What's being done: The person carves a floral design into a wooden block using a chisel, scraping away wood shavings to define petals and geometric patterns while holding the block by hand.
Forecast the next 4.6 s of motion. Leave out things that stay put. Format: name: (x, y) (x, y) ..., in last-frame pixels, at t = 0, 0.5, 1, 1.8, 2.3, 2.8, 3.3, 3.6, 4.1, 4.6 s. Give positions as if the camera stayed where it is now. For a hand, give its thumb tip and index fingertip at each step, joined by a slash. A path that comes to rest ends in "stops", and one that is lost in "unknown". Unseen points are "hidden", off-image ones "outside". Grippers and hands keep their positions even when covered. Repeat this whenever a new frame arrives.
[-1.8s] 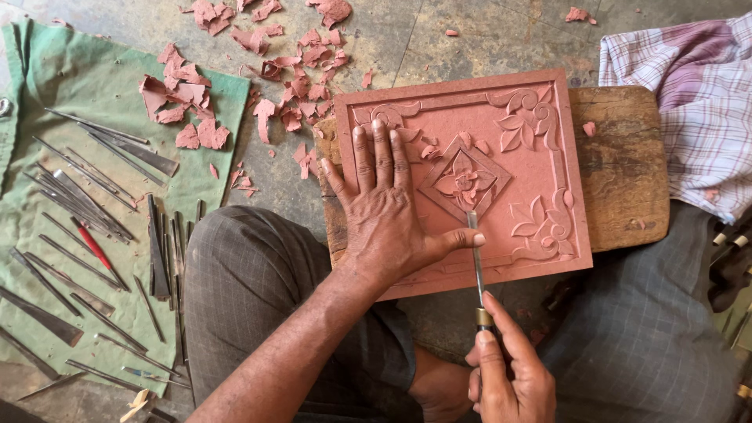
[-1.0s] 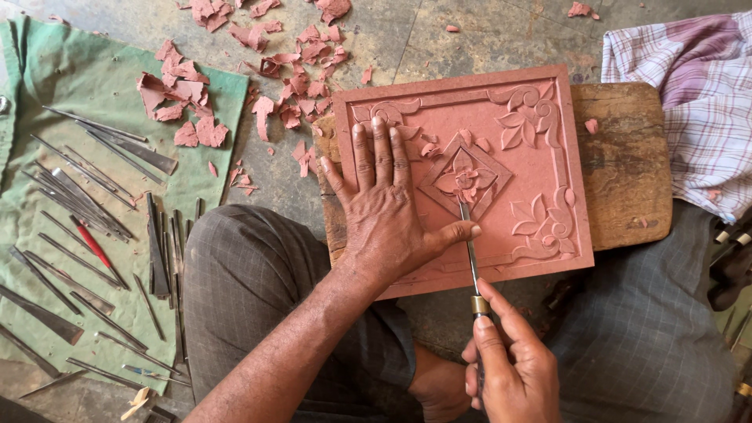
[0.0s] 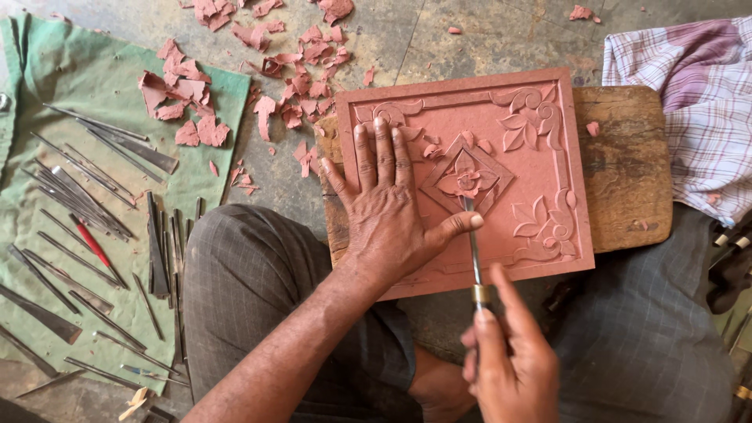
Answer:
dark-handled chisel with brass ferrule: (479, 294) (483, 308) (476, 301) (479, 301) (448, 287) (479, 307) (462, 296) (459, 293) (457, 280) (480, 303)
left hand: (480, 227)/(390, 128) (465, 206)/(369, 120) (472, 234)/(374, 142) (471, 232)/(372, 138) (459, 218)/(372, 136) (450, 207)/(375, 136) (463, 228)/(372, 141) (461, 224)/(371, 140) (460, 216)/(378, 141) (476, 238)/(373, 142)
right hand: (480, 317)/(496, 269) (482, 325)/(483, 287) (473, 314)/(475, 276) (477, 308)/(476, 269) (441, 297)/(451, 257) (475, 325)/(486, 269) (454, 310)/(462, 265) (451, 305)/(460, 257) (451, 284)/(462, 239) (472, 311)/(483, 262)

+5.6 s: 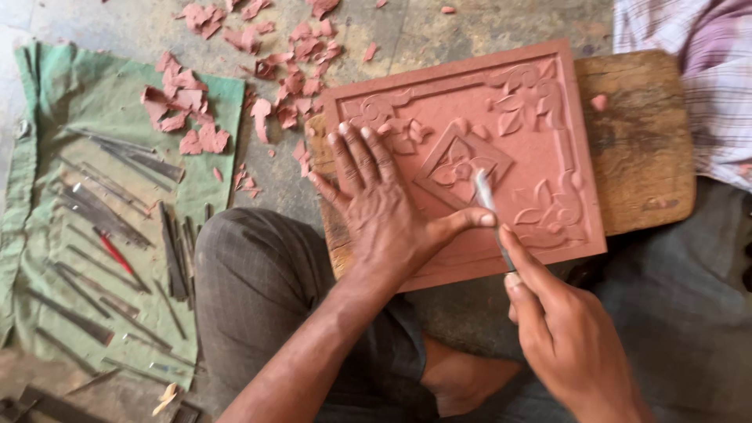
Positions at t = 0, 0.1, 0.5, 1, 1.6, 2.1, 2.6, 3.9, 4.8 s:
dark-handled chisel with brass ferrule: (510, 268) (516, 284) (487, 287) (488, 272) (578, 307) (583, 338) (498, 284) (486, 276) (485, 271)
left hand: (477, 227)/(361, 137) (480, 229)/(365, 136) (479, 234)/(360, 136) (473, 220)/(360, 137) (487, 187)/(364, 116) (624, 196)/(465, 14) (484, 220)/(361, 139) (477, 224)/(357, 138) (476, 221)/(359, 137)
right hand: (506, 283)/(507, 222) (513, 293)/(512, 235) (480, 298)/(485, 243) (481, 280)/(481, 231) (572, 326)/(586, 262) (568, 354)/(581, 289) (485, 297)/(493, 241) (472, 288)/(474, 238) (472, 284)/(473, 233)

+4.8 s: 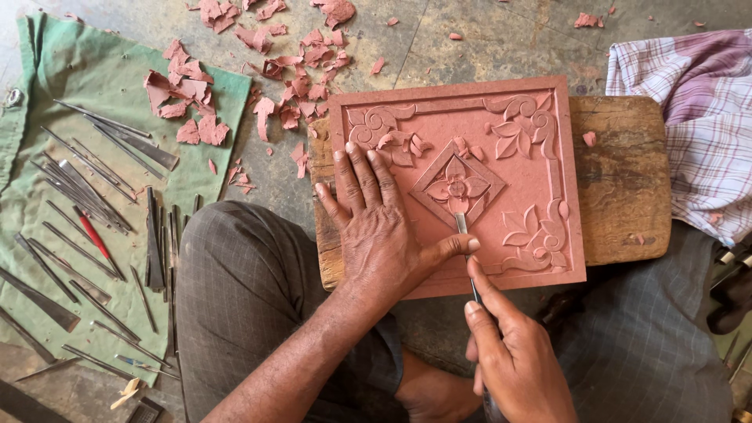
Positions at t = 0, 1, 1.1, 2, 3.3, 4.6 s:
dark-handled chisel with brass ferrule: (476, 294) (476, 287) (476, 280) (471, 288) (485, 289) (467, 274)
left hand: (472, 247)/(369, 156) (473, 240)/(367, 154) (472, 235)/(366, 153) (469, 242)/(372, 157) (476, 241)/(367, 151) (470, 228)/(371, 149)
right hand: (464, 305)/(468, 257) (463, 296)/(470, 247) (462, 283)/(467, 239) (458, 299)/(465, 252) (471, 300)/(480, 249) (458, 281)/(466, 238)

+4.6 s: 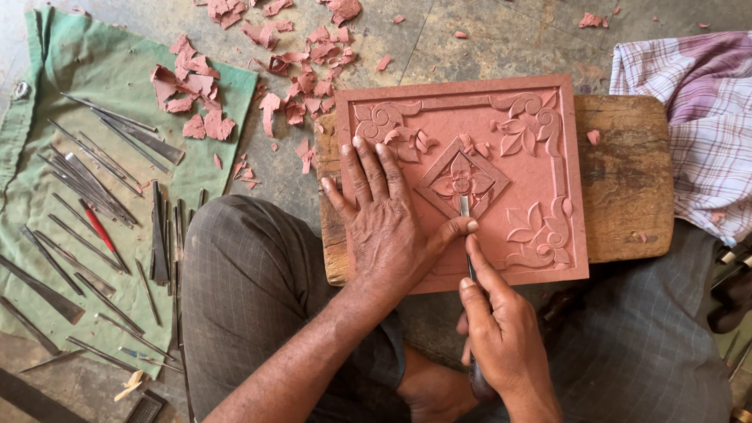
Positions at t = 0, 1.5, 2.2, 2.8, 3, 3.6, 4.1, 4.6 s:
dark-handled chisel with brass ferrule: (471, 273) (473, 287) (466, 283) (469, 285) (468, 281) (472, 282) (461, 272) (486, 293)
left hand: (475, 226)/(376, 146) (472, 234)/(378, 150) (469, 230)/(380, 148) (468, 230)/(379, 148) (470, 228)/(379, 147) (455, 217)/(380, 151) (465, 225)/(382, 152) (474, 239)/(384, 155)
right hand: (462, 280)/(470, 236) (465, 297)/(468, 250) (464, 293)/(467, 249) (461, 294)/(466, 249) (462, 291)/(467, 246) (462, 294)/(474, 243) (456, 286)/(463, 234) (473, 302)/(484, 255)

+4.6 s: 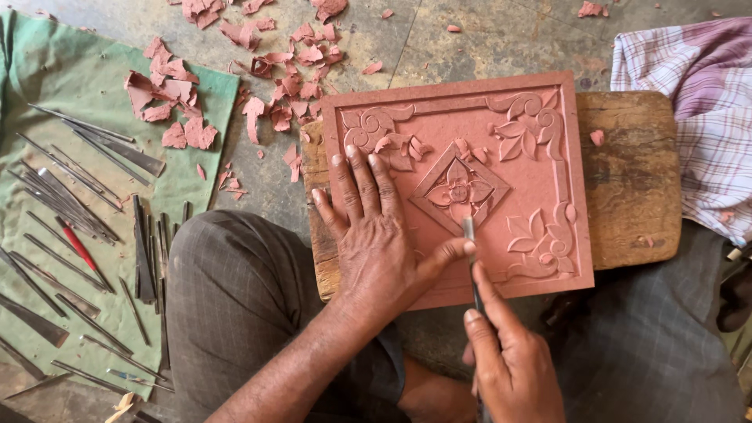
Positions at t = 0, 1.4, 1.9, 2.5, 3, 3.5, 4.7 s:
dark-handled chisel with brass ferrule: (478, 302) (461, 294) (483, 290) (551, 224) (521, 261) (490, 274) (474, 292)
left hand: (465, 247)/(368, 161) (466, 243)/(365, 155) (467, 240)/(357, 156) (470, 233)/(350, 149) (470, 237)/(350, 150) (458, 222)/(355, 147) (469, 240)/(359, 155)
right hand: (466, 312)/(476, 262) (453, 304)/(465, 253) (471, 301)/(483, 243) (594, 250)/(555, 225) (531, 289)/(515, 238) (485, 292)/(495, 244) (470, 300)/(478, 252)

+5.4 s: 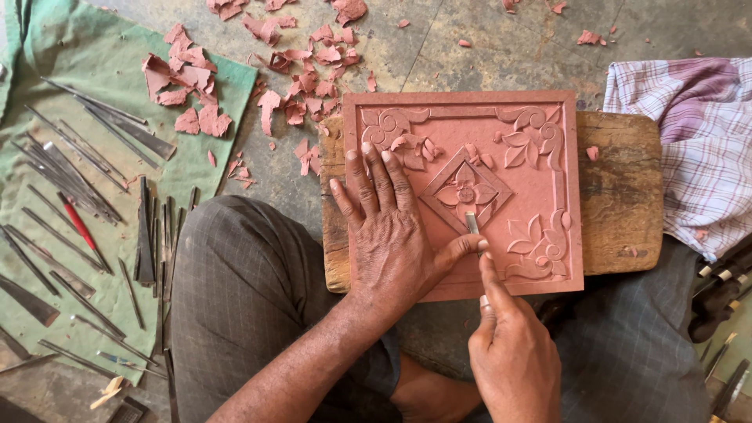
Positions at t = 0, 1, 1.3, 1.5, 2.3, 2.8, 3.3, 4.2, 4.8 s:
dark-handled chisel with brass ferrule: (484, 293) (578, 308) (599, 301) (628, 262) (586, 335) (519, 267) (519, 268) (518, 260) (514, 264)
pink carved floral block: (466, 194) (493, 200) (489, 221) (499, 244) (503, 232) stops
worn brown wooden work board: (620, 192) (620, 192) (645, 182) (608, 137) (530, 82) stops
left hand: (483, 243)/(381, 155) (461, 110)/(407, 115) (439, 142)/(396, 149) (428, 226)/(389, 221) outside/(514, 338) (496, 360)/(521, 288) (504, 350)/(516, 280) (500, 357)/(516, 275) (496, 352)/(523, 277)
right hand: (482, 304)/(485, 254) (532, 275)/(559, 284) (549, 276)/(580, 282) (576, 251)/(599, 253) (583, 358)/(598, 303) (536, 322)/(530, 273) (537, 332)/(531, 285) (545, 323)/(529, 286) (536, 337)/(528, 305)

